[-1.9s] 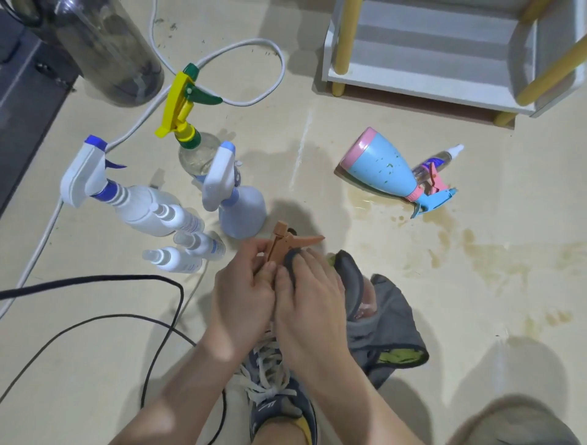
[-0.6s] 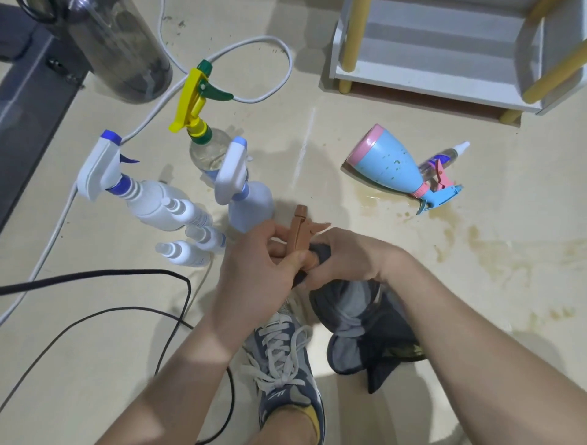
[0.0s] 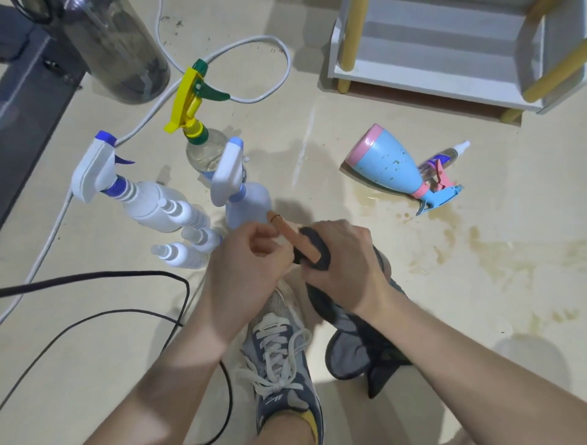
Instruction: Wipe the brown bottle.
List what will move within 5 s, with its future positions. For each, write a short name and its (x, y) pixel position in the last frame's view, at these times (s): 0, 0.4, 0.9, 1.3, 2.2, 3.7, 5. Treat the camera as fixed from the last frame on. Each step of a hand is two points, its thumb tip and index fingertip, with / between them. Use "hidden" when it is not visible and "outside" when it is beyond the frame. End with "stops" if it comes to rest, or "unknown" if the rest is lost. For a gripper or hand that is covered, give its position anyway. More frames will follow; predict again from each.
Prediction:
brown translucent spray bottle: (303, 248) (322, 250) (327, 255) (337, 248) (313, 252) hidden (326, 224)
dark gray and green cloth: (358, 330) (364, 332) (374, 319) (372, 317) (364, 318) (370, 312) (391, 306)
left hand: (291, 249)/(285, 234) (338, 230)/(306, 259) (324, 257)/(297, 267) (311, 249)/(296, 264) (291, 256)/(298, 243) (337, 220)/(330, 237) (322, 225)/(328, 220)
right hand: (301, 264)/(304, 241) (324, 255)/(318, 237) (321, 276)/(317, 266) (346, 260)/(349, 223) (338, 231)/(320, 222) (336, 185)/(340, 160) (363, 188)/(336, 178)

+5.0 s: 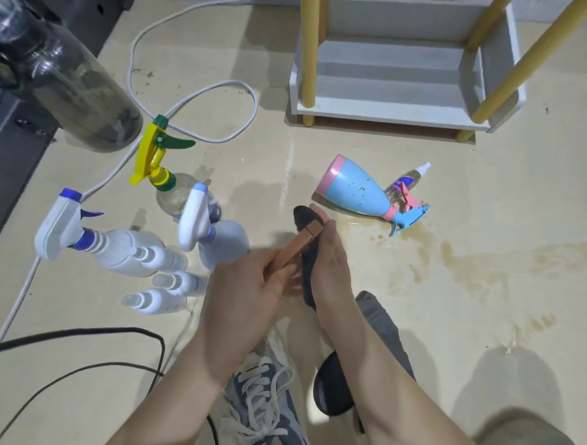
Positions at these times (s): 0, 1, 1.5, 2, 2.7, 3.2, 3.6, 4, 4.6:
brown translucent spray bottle: (293, 259) (293, 268) (270, 266) (244, 294) (243, 289) (271, 290) (262, 298) (253, 301) (257, 301)
dark gray and green cloth: (367, 335) (367, 342) (364, 335) (354, 336) (348, 333) (341, 350) (354, 331) (349, 330) (332, 351)
left hand: (290, 261)/(296, 255) (290, 263)/(298, 259) (277, 271)/(285, 270) (248, 298)/(258, 287) (252, 291)/(260, 288) (239, 277)/(245, 286) (234, 290)/(255, 296) (235, 293)/(252, 302) (223, 347)/(216, 379)
right hand: (328, 219)/(302, 212) (310, 276)/(303, 252) (288, 281)/(276, 259) (267, 284)/(247, 274) (271, 307)/(253, 278) (322, 278)/(313, 264) (268, 302)/(257, 277) (271, 320)/(281, 282) (310, 271)/(301, 250)

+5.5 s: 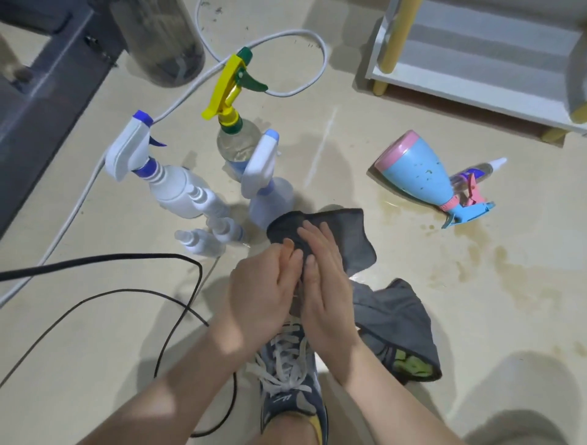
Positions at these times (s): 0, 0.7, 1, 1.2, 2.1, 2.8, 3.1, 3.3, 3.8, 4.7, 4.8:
brown translucent spray bottle: (290, 257) (295, 244) (330, 248) (322, 241) (315, 265) (295, 246) (307, 248) (320, 257) (300, 254) (287, 273) (309, 265)
dark gray and green cloth: (381, 307) (395, 313) (374, 316) (395, 305) (375, 316) (368, 307) (371, 312) (369, 316) (367, 317) (395, 299) (397, 298)
left hand: (300, 246)/(292, 277) (302, 229)/(305, 267) (315, 225)/(316, 266) (312, 212)/(313, 250) (316, 276)/(309, 244) (296, 289)/(297, 237) (301, 287)/(299, 250) (317, 280)/(311, 269) (295, 262)/(293, 285) (287, 256)/(305, 278) (290, 257)/(307, 278)
right hand: (310, 256)/(297, 230) (317, 247)/(294, 226) (361, 217)/(345, 223) (353, 246)/(348, 221) (341, 223)/(340, 246) (331, 209)/(321, 205) (343, 210)/(330, 207) (354, 229)/(337, 220) (330, 213)/(315, 212) (302, 251)/(296, 236) (334, 221)/(322, 218)

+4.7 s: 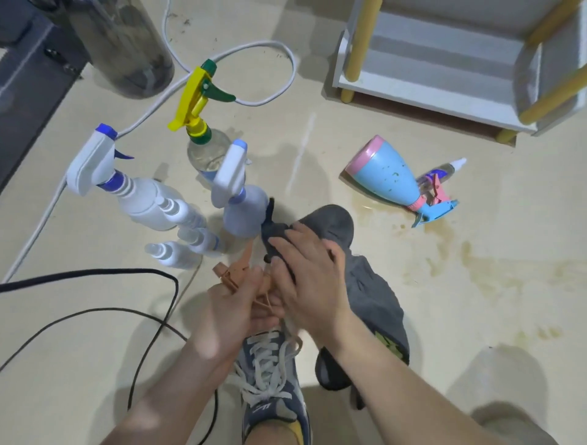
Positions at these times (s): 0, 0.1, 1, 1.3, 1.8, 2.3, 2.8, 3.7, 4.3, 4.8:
brown translucent spray bottle: (261, 280) (283, 271) (266, 263) (275, 249) (299, 248) (323, 248) (336, 246) (281, 246) (236, 245) (290, 237)
dark gray and green cloth: (367, 298) (370, 298) (365, 298) (375, 299) (373, 302) (360, 305) (361, 298) (336, 316) (307, 305) (333, 303)
left hand: (260, 263)/(280, 284) (263, 263)/(281, 284) (281, 257)/(294, 279) (285, 239)/(286, 235) (298, 232)/(302, 222) (351, 257)/(356, 231) (330, 235)/(341, 228) (268, 243)/(276, 224) (229, 251)/(226, 232) (307, 242)/(308, 216)
right hand: (275, 257)/(269, 243) (306, 226)/(295, 224) (292, 273)/(278, 249) (301, 277)/(298, 255) (272, 229)/(257, 203) (331, 164)/(343, 193) (365, 223)/(346, 221) (301, 212)/(283, 227) (284, 230)/(257, 218) (315, 227)/(309, 199)

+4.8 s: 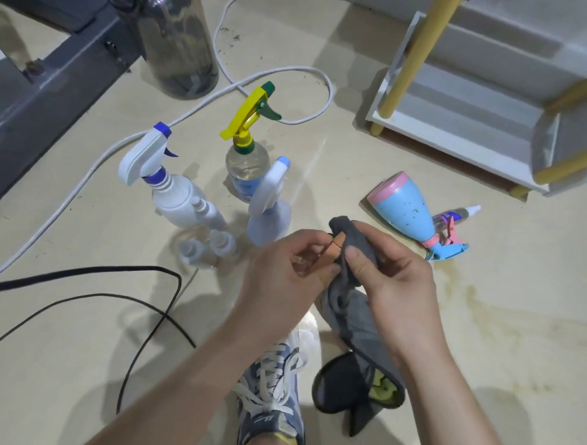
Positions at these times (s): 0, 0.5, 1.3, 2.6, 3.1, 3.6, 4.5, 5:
brown translucent spray bottle: (323, 257) (354, 252) (358, 262) (364, 247) (349, 234) (314, 268) (314, 228) (301, 255)
dark gray and green cloth: (356, 326) (383, 331) (389, 330) (380, 338) (358, 322) (347, 319) (385, 339) (374, 337)
left hand: (337, 264)/(345, 241) (367, 254)/(378, 230) (355, 247)/(377, 233) (362, 248)/(370, 240) (356, 232)/(351, 220) (346, 198)/(324, 214) (315, 216)/(325, 219) (326, 251)/(310, 261)
right hand: (346, 251)/(345, 224) (379, 242)/(375, 221) (412, 247)/(395, 232) (377, 227)/(381, 264) (358, 249)/(367, 218) (354, 245)/(353, 230) (324, 260)/(337, 235) (338, 263)/(332, 279)

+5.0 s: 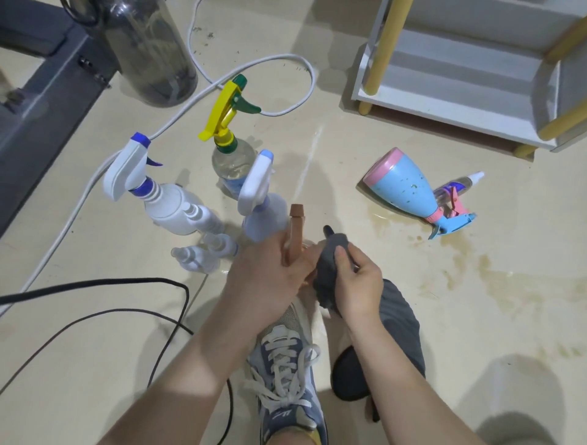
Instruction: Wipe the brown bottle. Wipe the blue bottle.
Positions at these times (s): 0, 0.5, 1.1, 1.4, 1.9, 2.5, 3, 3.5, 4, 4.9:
brown translucent spray bottle: (297, 248) (314, 288) (299, 264) (299, 266) (297, 270) (317, 283) (289, 273) (301, 271) (329, 207) (327, 184)
dark gray and green cloth: (385, 321) (367, 331) (384, 321) (384, 317) (387, 318) (376, 333) (389, 331) (384, 323) (364, 282) (411, 309)
left hand: (322, 241)/(307, 252) (312, 305)/(332, 281) (304, 275)/(285, 207) (309, 238)/(300, 262) (272, 247)/(284, 270) (294, 276)/(288, 281) (245, 265)/(260, 283) (285, 252)/(289, 248) (333, 206)/(329, 203) (324, 156)/(327, 124)
right hand: (341, 250)/(336, 268) (310, 247)/(302, 254) (326, 252)/(311, 237) (336, 254)/(322, 248) (341, 244)/(327, 233) (316, 242)/(309, 255) (326, 282)/(336, 250) (326, 255)/(311, 241) (377, 202)/(364, 209) (461, 256)/(447, 247)

